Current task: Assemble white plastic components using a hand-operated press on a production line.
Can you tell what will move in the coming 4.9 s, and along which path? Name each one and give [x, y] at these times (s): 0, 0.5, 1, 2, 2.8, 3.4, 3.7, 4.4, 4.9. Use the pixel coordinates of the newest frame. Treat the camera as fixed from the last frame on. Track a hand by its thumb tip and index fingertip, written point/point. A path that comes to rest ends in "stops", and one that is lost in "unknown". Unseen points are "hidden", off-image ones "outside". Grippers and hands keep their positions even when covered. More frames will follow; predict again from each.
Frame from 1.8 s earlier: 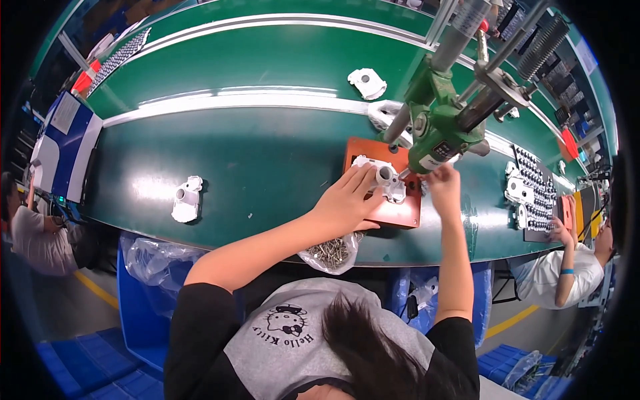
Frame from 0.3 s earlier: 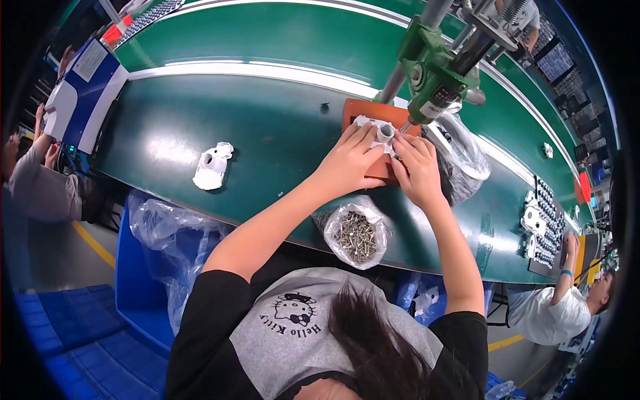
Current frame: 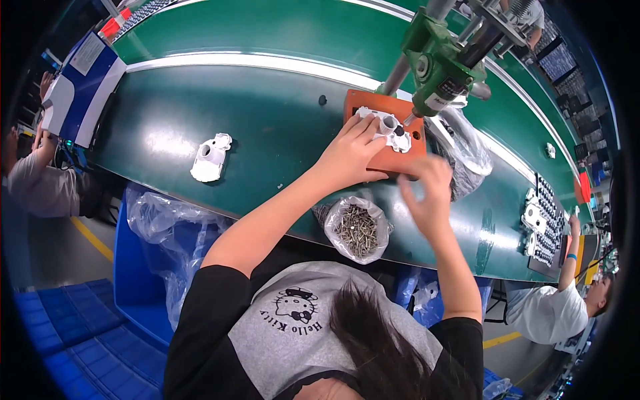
white plastic housing: [385, 129] [384, 129] [383, 129] [381, 126] [392, 124] [390, 129] [402, 133] [404, 33] [404, 33]
metal press lever with red knob: [540, 82] [540, 82] [540, 82] [540, 82] [487, 25] [492, 173] [509, 51] [483, 7] [483, 7]
small metal pin: hidden hidden [398, 173] [404, 129] [409, 132] hidden hidden hidden hidden
right hand: [397, 183]/[397, 168] [363, 226]/[362, 219] [403, 175]/[404, 170] [407, 130]/[408, 123] [508, 12]/[495, 4] [479, 283]/[478, 273] outside [520, 232]/[523, 231] [530, 244]/[528, 250]

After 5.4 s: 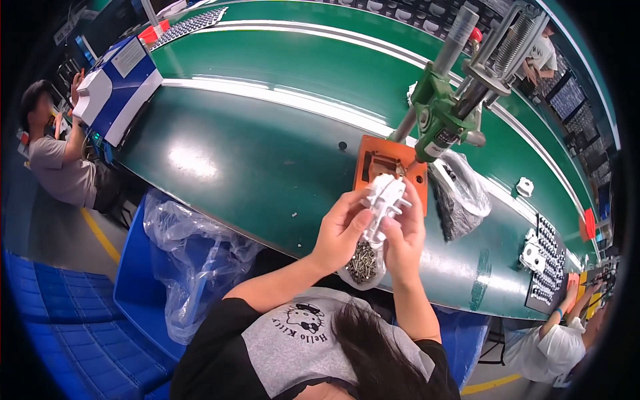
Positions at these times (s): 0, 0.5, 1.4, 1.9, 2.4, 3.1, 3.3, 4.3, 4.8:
white plastic housing: [382, 204] [359, 195] [316, 181] [317, 181] [275, 192] [398, 171] [391, 171] [388, 174] [394, 174]
small black plastic cap: [342, 146] [342, 146] [342, 146] [342, 146] [384, 161] [441, 185] [425, 171] [401, 174] [407, 175]
left hand: [368, 212]/[370, 188] [349, 212]/[347, 196] [287, 182]/[294, 167] [282, 180]/[296, 170] [268, 201]/[263, 195] [392, 182]/[396, 175] [386, 184]/[393, 174] [389, 198]/[391, 180] [389, 190]/[396, 179]
right hand: [383, 218]/[404, 178] [352, 212]/[379, 175] [326, 178]/[324, 161] [325, 179]/[323, 161] [337, 144]/[335, 145] [445, 191]/[444, 186] [431, 173]/[429, 170] [403, 177]/[409, 167] [369, 259]/[370, 250]

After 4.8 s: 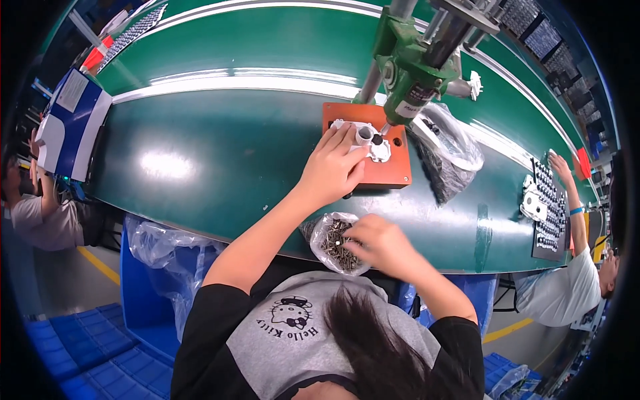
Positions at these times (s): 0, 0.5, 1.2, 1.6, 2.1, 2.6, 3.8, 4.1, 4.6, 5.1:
white plastic housing: [363, 140] [369, 143] [364, 144] [363, 139] [355, 137] [352, 137] [369, 146] [374, 145] [316, 61] [295, 29]
metal press lever with red knob: [452, 33] [452, 33] [452, 33] [452, 33] [452, 33] [452, 33] [510, 177] [486, 36] [444, 10] [444, 10]
small black plastic cap: [377, 139] [377, 139] [377, 139] [377, 139] [377, 139] [377, 139] [377, 139] [377, 139] [311, 48] hidden
small metal pin: hidden hidden [393, 190] [389, 138] [379, 138] [375, 139] hidden hidden hidden hidden
left hand: [359, 162]/[364, 148] [351, 165]/[358, 152] [349, 164]/[355, 150] [361, 164]/[363, 149] [357, 161]/[360, 147] [356, 164]/[360, 149] [348, 173]/[348, 146] [360, 154]/[358, 119] [324, 71]/[309, 61] [219, 122]/[223, 105]
right hand: [350, 245]/[349, 235] [343, 245]/[343, 237] [401, 192]/[395, 185] [392, 136]/[398, 122] [384, 138]/[386, 133] [380, 155]/[378, 141] [511, 277]/[503, 268] outside [566, 308]/[586, 265] unknown

